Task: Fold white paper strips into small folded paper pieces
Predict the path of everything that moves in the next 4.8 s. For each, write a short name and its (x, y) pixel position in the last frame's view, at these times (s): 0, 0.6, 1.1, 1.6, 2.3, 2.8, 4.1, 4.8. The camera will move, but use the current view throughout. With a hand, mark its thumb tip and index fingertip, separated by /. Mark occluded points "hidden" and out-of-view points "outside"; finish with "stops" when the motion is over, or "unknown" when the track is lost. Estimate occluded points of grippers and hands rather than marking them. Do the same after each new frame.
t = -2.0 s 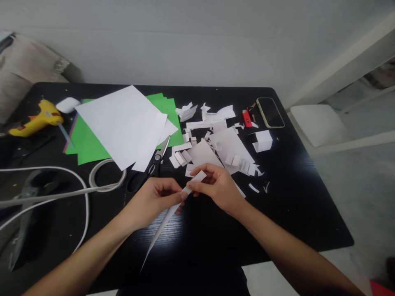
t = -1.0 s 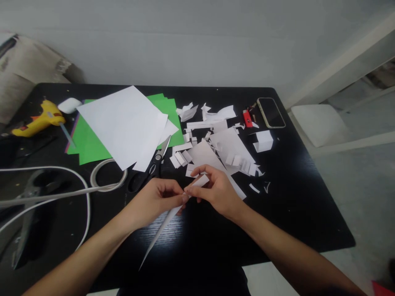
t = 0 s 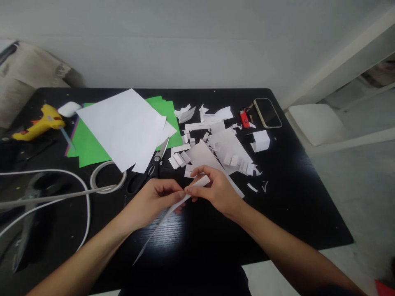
long white paper strip: (174, 206) (181, 174) (177, 167) (183, 185) (191, 180) (187, 183) (169, 209) (172, 217)
left hand: (188, 192)/(187, 203) (172, 181)/(175, 178) (179, 178)/(178, 174) (190, 192)/(181, 199) (184, 188)/(188, 179) (182, 188)/(185, 176) (185, 186)/(184, 192) (189, 191)/(187, 194)
right hand: (184, 191)/(191, 177) (196, 171)/(205, 167) (185, 188)/(190, 175) (183, 195)/(188, 176) (191, 178)/(196, 166) (200, 167)/(206, 159) (190, 178)/(191, 173) (190, 178)/(193, 174)

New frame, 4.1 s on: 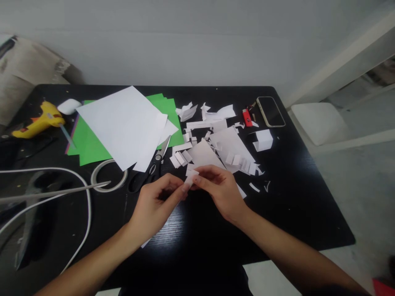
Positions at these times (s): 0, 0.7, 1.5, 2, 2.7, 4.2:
long white paper strip: (171, 209) (174, 217) (185, 236) (212, 228) (210, 225) (212, 231)
left hand: (187, 186)/(185, 192) (191, 190)/(189, 194) (185, 189)/(191, 182) (185, 188)/(187, 185) (184, 191)/(189, 186) (178, 185)/(185, 186)
right hand: (192, 178)/(193, 172) (192, 178)/(195, 173) (188, 192)/(189, 177) stops

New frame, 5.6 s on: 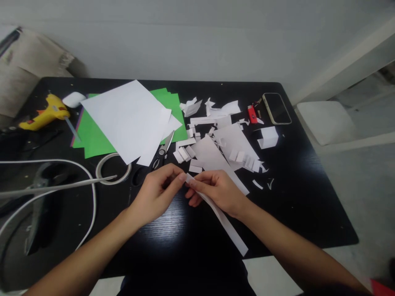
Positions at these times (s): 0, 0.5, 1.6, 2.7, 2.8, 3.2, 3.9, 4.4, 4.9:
long white paper strip: (217, 211) (210, 205) (205, 200) (198, 195) (197, 195) (188, 188) (188, 192) (188, 189) (195, 199)
left hand: (186, 175)/(185, 182) (184, 173)/(182, 180) (185, 173)/(183, 182) (189, 177)/(185, 180) (191, 179)/(185, 186) (181, 172)/(175, 181) (188, 177)/(183, 185) (182, 172)/(174, 186) (185, 175)/(179, 185)
right hand: (187, 181)/(186, 189) (187, 180)/(183, 190) (186, 180)/(183, 193) (187, 182)/(186, 196) (186, 183)/(186, 197) stops

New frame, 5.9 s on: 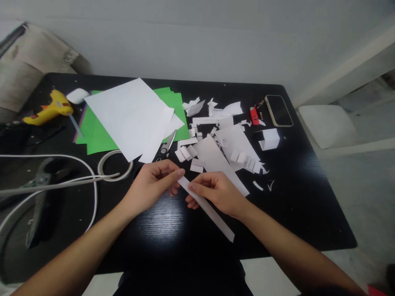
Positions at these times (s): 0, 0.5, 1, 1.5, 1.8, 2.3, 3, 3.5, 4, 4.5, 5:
long white paper strip: (202, 203) (205, 207) (208, 213) (207, 211) (206, 208) (205, 209) (204, 204) (201, 199) (198, 197) (194, 194) (193, 193)
left hand: (187, 173)/(182, 181) (187, 172)/(185, 184) (191, 181)/(188, 188) (191, 178)/(189, 186) (189, 177)/(189, 184) (187, 173)/(186, 181) (185, 171)/(183, 180) (180, 164)/(179, 174) (187, 172)/(184, 180) (186, 170)/(182, 179) (189, 176)/(183, 185)
right hand: (187, 185)/(187, 192) (188, 183)/(187, 189) (191, 178)/(193, 182) (192, 177)/(192, 183) (190, 179)/(189, 186) (191, 179)/(189, 185) (188, 181)/(186, 188) (188, 180)/(187, 190) (187, 183)/(185, 191) stops

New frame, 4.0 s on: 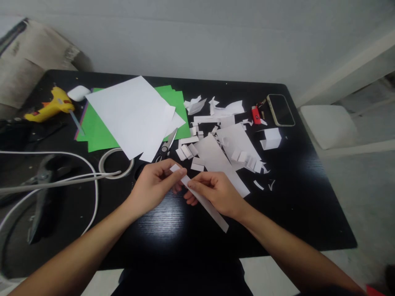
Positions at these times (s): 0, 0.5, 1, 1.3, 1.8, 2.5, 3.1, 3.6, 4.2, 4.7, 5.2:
long white paper strip: (199, 196) (195, 192) (193, 192) (193, 192) (195, 193) (196, 198) (196, 193) (184, 178) (159, 161) (186, 187) (188, 191)
left hand: (188, 171)/(185, 178) (187, 169)/(182, 177) (190, 175)/(184, 183) (185, 171)/(178, 180) (177, 162)/(170, 174) (180, 166)/(171, 180) (186, 171)/(181, 182) (176, 161)/(175, 171) (156, 148)/(153, 166) (189, 175)/(183, 183) (170, 157)/(166, 166)

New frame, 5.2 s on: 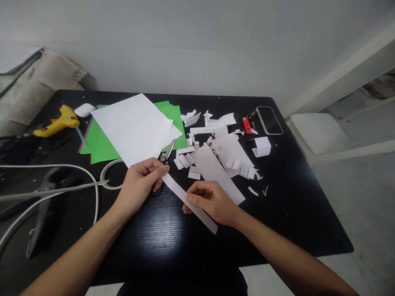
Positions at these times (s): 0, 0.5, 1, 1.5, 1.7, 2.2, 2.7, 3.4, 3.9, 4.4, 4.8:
long white paper strip: (186, 198) (193, 208) (185, 194) (182, 193) (184, 194) (183, 190) (199, 210) (204, 219) (200, 213) (204, 224) (182, 198)
left hand: (169, 166)/(165, 175) (179, 176)/(175, 184) (185, 181)/(180, 184) (186, 188)/(183, 193) (174, 176)/(172, 179) (166, 164)/(163, 169) (170, 167)/(167, 174) (173, 201)/(176, 204) (178, 183)/(176, 185) (187, 194)/(185, 199) (164, 165)/(160, 172)
right hand: (183, 196)/(185, 202) (185, 195)/(188, 203) (187, 194)/(188, 200) (186, 194)/(186, 200) (187, 194)/(188, 201) (187, 192)/(189, 198) (187, 193)/(188, 199) (185, 208)/(184, 211) (186, 197)/(186, 202) stops

